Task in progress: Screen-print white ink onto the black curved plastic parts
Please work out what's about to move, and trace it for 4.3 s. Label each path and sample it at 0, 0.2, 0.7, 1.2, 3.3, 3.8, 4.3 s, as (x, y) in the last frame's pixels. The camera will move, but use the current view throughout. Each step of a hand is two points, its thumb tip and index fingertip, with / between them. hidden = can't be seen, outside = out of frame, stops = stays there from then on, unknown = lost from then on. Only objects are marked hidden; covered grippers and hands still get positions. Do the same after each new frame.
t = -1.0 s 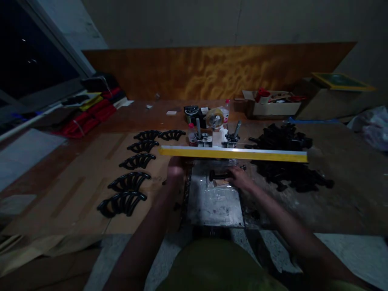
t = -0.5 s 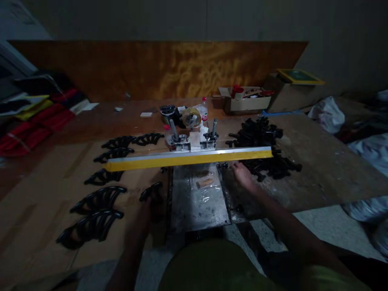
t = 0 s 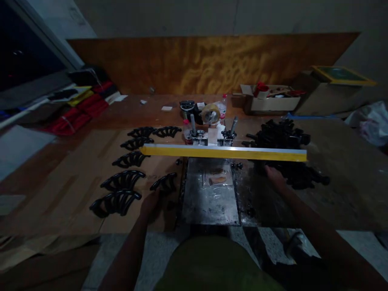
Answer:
green mesh printing screen with aluminium frame: (223, 152) (223, 152) (223, 150) (214, 182) (234, 150) stops
black curved plastic part: (269, 168) (232, 169) (212, 173) hidden (203, 178) (174, 186) (149, 193)
left hand: (160, 189)/(161, 196) (162, 180)/(164, 186) (168, 145)/(173, 155) (172, 163)/(180, 165) (201, 181)/(207, 185) unknown
right hand: (265, 175)/(261, 170) (237, 171)/(233, 165) (214, 180)/(207, 180) unknown

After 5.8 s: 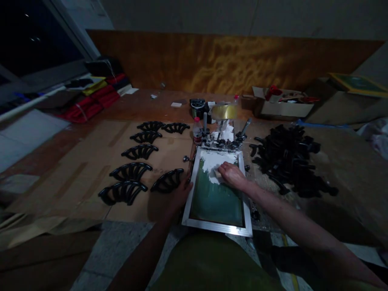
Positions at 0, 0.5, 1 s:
green mesh printing screen with aluminium frame: (217, 190) (218, 190) (228, 167)
small wooden squeegee: (218, 172) (221, 178) (224, 139)
left hand: (192, 183)/(192, 177) (193, 182)/(191, 176) (182, 151)/(192, 153)
right hand: (225, 174)/(221, 174) (225, 179)/(221, 179) (252, 147)/(249, 144)

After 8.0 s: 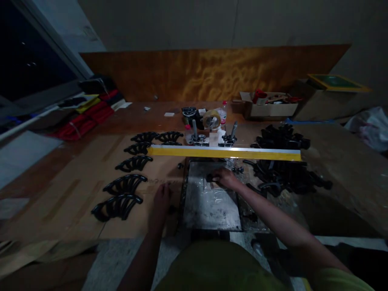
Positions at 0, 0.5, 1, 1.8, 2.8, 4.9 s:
green mesh printing screen with aluminium frame: (223, 152) (225, 152) (212, 194) (210, 194) (227, 149) (214, 189)
small wooden squeegee: (213, 139) (213, 139) (213, 139) (213, 183) (213, 146) (213, 146)
right hand: (215, 179)/(213, 178) (208, 189)/(205, 177) (234, 155)/(234, 146) (220, 183)/(214, 184) (228, 169)/(228, 164) (238, 161)/(235, 155)

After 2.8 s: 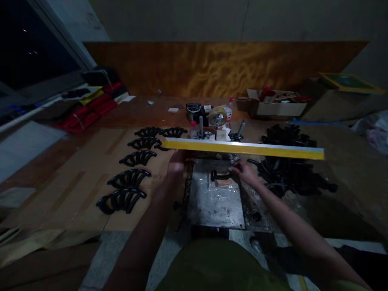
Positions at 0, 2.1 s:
green mesh printing screen with aluminium frame: (239, 149) (224, 188)
left hand: (184, 148)/(190, 147) (185, 169)/(191, 169)
right hand: (234, 168)/(234, 163) (245, 160)/(242, 154)

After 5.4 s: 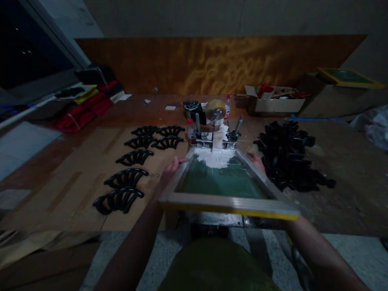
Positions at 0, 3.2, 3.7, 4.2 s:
green mesh printing screen with aluminium frame: (222, 178) (236, 142) (226, 167) (214, 190)
small wooden squeegee: (217, 140) (217, 140) (217, 140) (217, 154)
black curved plastic part: hidden (171, 176) (166, 179) (160, 183)
left hand: (176, 158)/(187, 163) (166, 173)/(171, 178) (172, 155)/(186, 159) (188, 185)/(189, 179)
right hand: (246, 162)/(240, 161) (244, 181)/(237, 174) unknown

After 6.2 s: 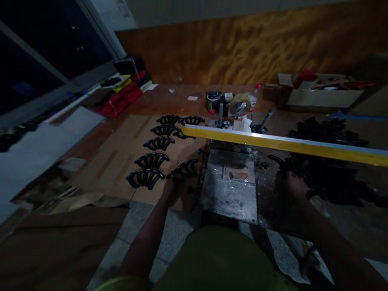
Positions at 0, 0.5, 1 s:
green mesh printing screen with aluminium frame: (267, 141) (267, 141) (236, 184)
black curved plastic part: (290, 172) (237, 167) hidden
right hand: (288, 180)/(286, 175) (241, 172)/(236, 168) unknown

